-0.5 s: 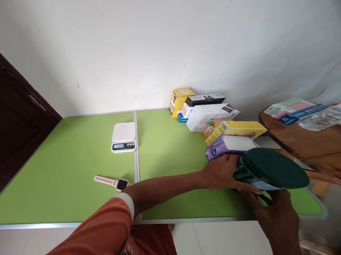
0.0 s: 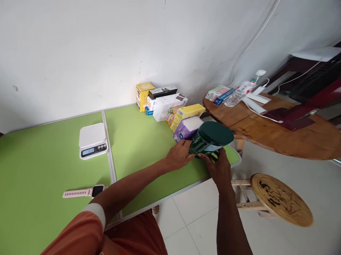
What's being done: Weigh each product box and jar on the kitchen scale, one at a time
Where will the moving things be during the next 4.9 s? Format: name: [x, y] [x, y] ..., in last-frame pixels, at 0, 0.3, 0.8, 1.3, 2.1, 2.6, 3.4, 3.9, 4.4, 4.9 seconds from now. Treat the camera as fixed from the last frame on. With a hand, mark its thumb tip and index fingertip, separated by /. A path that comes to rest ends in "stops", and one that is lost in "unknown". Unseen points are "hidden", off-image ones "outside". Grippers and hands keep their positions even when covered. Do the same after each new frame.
green lidded jar: [210, 139] [203, 144] stops
yellow WATER box: [144, 96] [144, 96] [144, 96] [144, 96] [144, 96] [144, 96] [144, 95] [133, 101] [114, 106] [87, 120]
left hand: [194, 156]/[194, 145] [170, 160]/[168, 157] [113, 152]/[113, 157] [104, 158]/[104, 163] [102, 158]/[101, 164] [137, 107]/[131, 101] [147, 101]/[139, 90] [133, 110]/[131, 98] [110, 120]/[106, 104] [87, 134]/[83, 118]
right hand: [198, 151]/[210, 143] [194, 154]/[211, 152] [117, 151]/[116, 150] [108, 151]/[108, 153] [108, 151]/[109, 153] [134, 115]/[138, 109] [137, 111]/[147, 105] [132, 109]/[137, 106] [114, 119]/[118, 118] [94, 131]/[97, 126]

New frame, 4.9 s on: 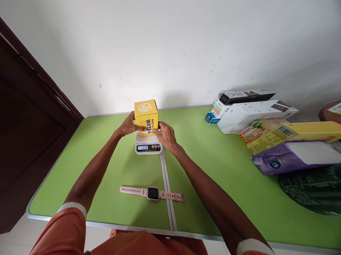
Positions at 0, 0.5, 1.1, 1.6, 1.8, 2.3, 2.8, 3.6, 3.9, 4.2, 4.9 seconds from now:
yellow WATER box: [147, 117] [147, 117] [147, 117] [147, 117] [147, 117] [147, 117] [147, 117] [131, 116] [96, 116] [91, 118] [91, 115]
left hand: [147, 131]/[143, 114] [135, 122]/[134, 116] [128, 130]/[134, 129] [128, 131]/[134, 130] [129, 131]/[134, 130] [136, 133]/[132, 126] [150, 132]/[140, 109] [131, 130]/[126, 113] [101, 125]/[98, 117] [94, 125]/[90, 118] [97, 120]/[89, 119]
right hand: [150, 128]/[151, 123] [163, 127]/[163, 123] [167, 130]/[163, 128] [167, 131]/[163, 128] [166, 131]/[163, 129] [166, 131]/[163, 128] [166, 130]/[164, 129] [137, 125]/[137, 120] [101, 122]/[101, 117] [93, 126]/[96, 118] [91, 130]/[96, 121]

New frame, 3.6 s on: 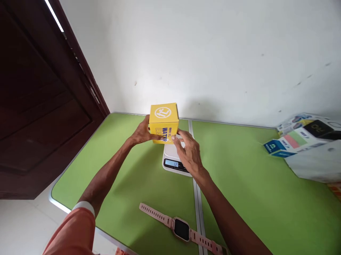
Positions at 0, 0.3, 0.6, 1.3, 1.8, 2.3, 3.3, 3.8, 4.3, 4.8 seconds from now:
green lidded jar: hidden hidden hidden hidden hidden hidden hidden hidden outside [187, 137]
yellow WATER box: [164, 123] [123, 113] [117, 114] [117, 111] stops
left hand: [163, 140]/[159, 118] [128, 125]/[125, 115] [120, 123]/[116, 113] [123, 117]/[115, 114] [154, 144]/[152, 145] [197, 186]/[189, 183] outside unknown
right hand: [173, 137]/[171, 130] [128, 122]/[129, 115] [119, 123]/[122, 115] [117, 127]/[122, 118] [147, 147]/[147, 135] [229, 193]/[223, 183] unknown

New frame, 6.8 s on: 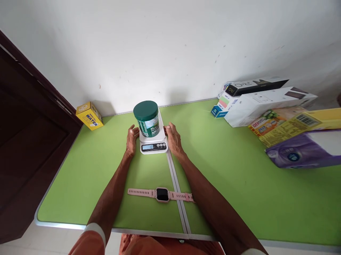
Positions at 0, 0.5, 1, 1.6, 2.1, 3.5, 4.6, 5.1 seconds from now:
green lidded jar: [147, 119] [147, 119] [147, 119] [148, 118] [130, 120] hidden [83, 128] [83, 128]
left hand: [129, 129]/[135, 125] [134, 131]/[136, 124] [135, 129]/[134, 119] [156, 127]/[142, 111] [138, 129]/[124, 115] unknown
right hand: [168, 125]/[166, 122] [167, 125]/[165, 121] [168, 125]/[167, 120] [148, 132]/[157, 112] [132, 133]/[137, 116] [95, 143]/[94, 129] outside outside/[315, 152]

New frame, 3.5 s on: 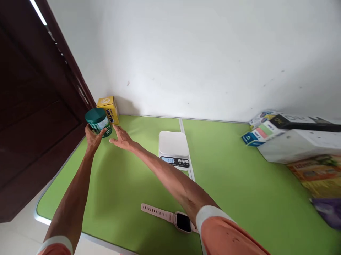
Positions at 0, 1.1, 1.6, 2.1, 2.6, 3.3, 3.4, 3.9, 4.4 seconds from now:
purple tissue pack: [328, 212] [328, 212] outside [210, 137] [175, 130] [179, 131] stops
right hand: [109, 140]/[110, 125] outside outside [250, 152]/[222, 142] [188, 136]/[180, 128] [201, 141]/[191, 135] [202, 141]/[191, 135] stops

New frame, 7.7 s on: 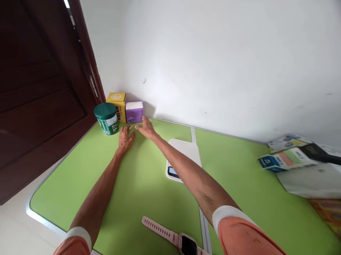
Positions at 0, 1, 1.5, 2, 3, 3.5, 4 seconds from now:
flat yellow snack box: outside outside outside outside [196, 140] [195, 141] [191, 138]
left hand: [134, 133]/[131, 128] [211, 203]/[205, 201] [262, 230]/[252, 228] [283, 234]/[262, 197] [191, 149]/[185, 134] [190, 147]/[183, 132] [180, 146]/[172, 130]

